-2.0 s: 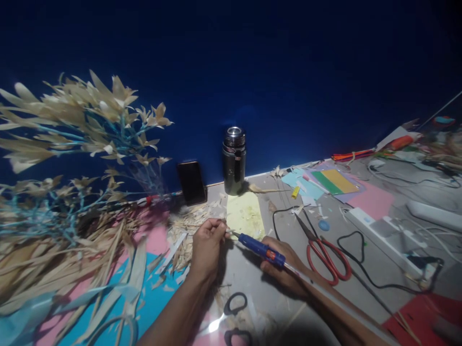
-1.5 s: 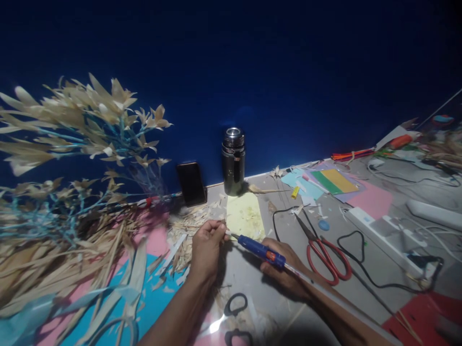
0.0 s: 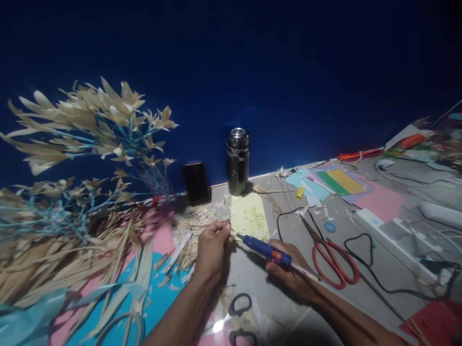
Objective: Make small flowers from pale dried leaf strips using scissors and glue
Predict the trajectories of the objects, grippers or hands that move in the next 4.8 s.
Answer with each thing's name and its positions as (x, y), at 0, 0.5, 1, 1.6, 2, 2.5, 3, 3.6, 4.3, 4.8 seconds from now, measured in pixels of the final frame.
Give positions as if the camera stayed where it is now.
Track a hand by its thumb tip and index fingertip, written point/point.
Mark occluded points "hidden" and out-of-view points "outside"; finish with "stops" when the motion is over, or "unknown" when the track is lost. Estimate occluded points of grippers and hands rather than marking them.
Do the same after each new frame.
small pale dried-leaf flower: (232, 233) (234, 232) (234, 233) (233, 233) (230, 230) (233, 230) (231, 230) (246, 235) (252, 243) (252, 266)
left hand: (233, 225)/(229, 228) (234, 224)/(229, 229) (234, 225)/(230, 229) (234, 225)/(229, 229) (231, 222)/(225, 227) (234, 223)/(228, 229) (233, 221)/(226, 228) (251, 237)/(243, 241) (257, 245)/(249, 246) (247, 266)/(254, 271)
right hand: (266, 262)/(273, 265) (266, 262)/(273, 265) (264, 262)/(273, 265) (264, 262)/(274, 266) (265, 262)/(272, 260) (267, 265)/(274, 264) (263, 260)/(272, 260) (274, 245)/(267, 244) (268, 248)/(267, 251) (270, 253)/(269, 236)

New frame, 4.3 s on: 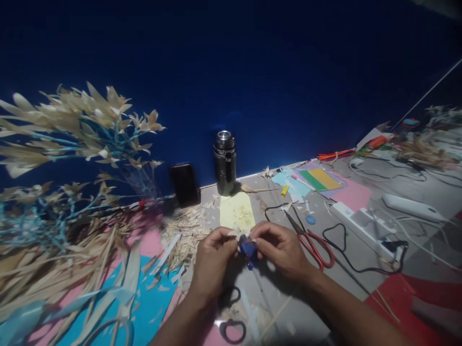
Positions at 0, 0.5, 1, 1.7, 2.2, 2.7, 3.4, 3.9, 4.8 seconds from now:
small pale dried-leaf flower: (238, 236) (238, 257) (248, 262) (241, 264) (238, 262) (235, 263) (234, 262) (225, 261) (213, 261)
left hand: (242, 238)/(236, 240) (233, 258)/(239, 261) (233, 268)/(238, 247) (231, 268)/(241, 267) (238, 266)/(230, 264) (240, 267)/(228, 263) (232, 260)/(228, 263) (231, 258)/(224, 261) (218, 258)/(212, 264)
right hand: (253, 239)/(251, 243) (254, 243)/(253, 228) (253, 266)/(237, 221) (248, 267)/(223, 232) (243, 255)/(234, 252) (234, 256)/(236, 259) (229, 253)/(234, 260) (240, 234)/(247, 244) (228, 248)/(240, 266)

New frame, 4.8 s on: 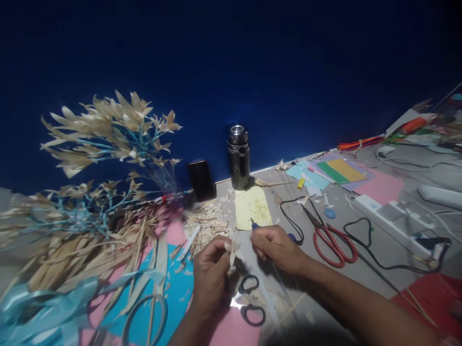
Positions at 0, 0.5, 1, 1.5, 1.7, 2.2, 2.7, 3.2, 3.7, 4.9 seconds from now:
small pale dried-leaf flower: (232, 249) (237, 252) (241, 252) (239, 251) (239, 252) (244, 252) (243, 250) (240, 251) (244, 251) (220, 243)
left hand: (237, 247)/(232, 252) (236, 251)/(234, 254) (238, 253)/(236, 255) (235, 252)/(231, 253) (234, 250)/(229, 252) (239, 251)/(234, 251) (238, 251)/(238, 249) (232, 249)/(232, 252) (239, 253)/(240, 258) (218, 240)/(216, 241)
right hand: (247, 238)/(258, 255) (240, 248)/(239, 248) (241, 250)/(238, 252) (241, 249)/(243, 249) (243, 246)/(247, 252) (245, 249)/(249, 253) (245, 246)/(250, 252) (244, 244)/(247, 252) (246, 246)/(251, 251) (240, 253)/(244, 260)

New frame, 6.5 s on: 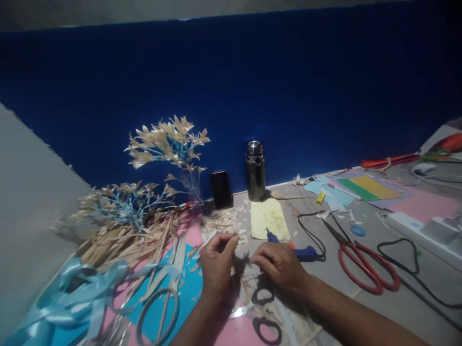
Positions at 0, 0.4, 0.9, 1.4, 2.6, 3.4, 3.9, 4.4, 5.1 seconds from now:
small pale dried-leaf flower: (240, 238) (242, 242) (241, 239) (240, 239) (251, 242) (262, 237) (265, 226) (270, 214) hidden
left hand: (238, 238)/(236, 242) (241, 241)/(236, 241) (243, 237)/(236, 241) (244, 237)/(236, 241) (248, 238)/(247, 241) (230, 226)/(226, 235) unknown
right hand: (250, 256)/(255, 267) (250, 262)/(253, 272) (248, 265)/(259, 276) (251, 264)/(262, 284) (260, 240)/(258, 247) (265, 232)/(266, 240) (272, 226)/(271, 233) (271, 213)/(272, 215) (173, 299)/(175, 312)

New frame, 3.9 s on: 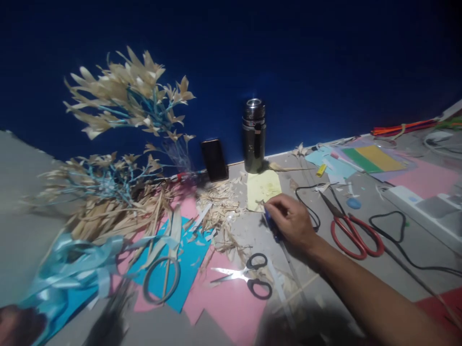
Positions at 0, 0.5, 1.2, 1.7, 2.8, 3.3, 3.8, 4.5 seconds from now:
small pale dried-leaf flower: (261, 205) (272, 202) hidden hidden hidden hidden hidden hidden
small black-handled scissors: (247, 275) (247, 275) (247, 275) (247, 275) (247, 275) (247, 275) (247, 275) (244, 263)
roll of white tape: (162, 280) (162, 280) (162, 280) (161, 279) (165, 280) (160, 316) outside (177, 323)
right hand: (269, 205)/(268, 212) (273, 200)/(274, 203) (165, 285)/(170, 292) (203, 254)/(205, 262) (183, 255)/(187, 264) (185, 256)/(183, 266) (234, 251)/(238, 260) (255, 258)/(261, 275)

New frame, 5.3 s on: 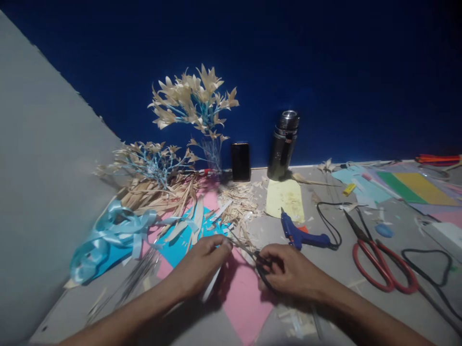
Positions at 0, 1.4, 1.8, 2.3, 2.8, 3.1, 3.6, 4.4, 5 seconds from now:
small black-handled scissors: (256, 259) (249, 270) (257, 277) (265, 271) (270, 272) stops
roll of white tape: (214, 279) (158, 262) stops
short strip of white tape: hidden (216, 237) (209, 225) (246, 250) (255, 245) (256, 250) (247, 244) (266, 260) (267, 260)
left hand: (236, 245)/(231, 264) (213, 247)/(216, 244) (210, 217)/(205, 227) (246, 235)/(239, 248) (251, 239)/(251, 246) (253, 243)/(247, 250) (242, 237)/(236, 247) (257, 257)/(256, 264) (260, 256)/(258, 265)
right hand: (260, 288)/(267, 277) (262, 287)/(266, 291) (272, 291)/(273, 287) (273, 272)/(270, 272) (254, 253)/(260, 251) (254, 260)/(260, 255) (273, 223)/(256, 241) (255, 250)/(261, 260) (255, 251)/(261, 260)

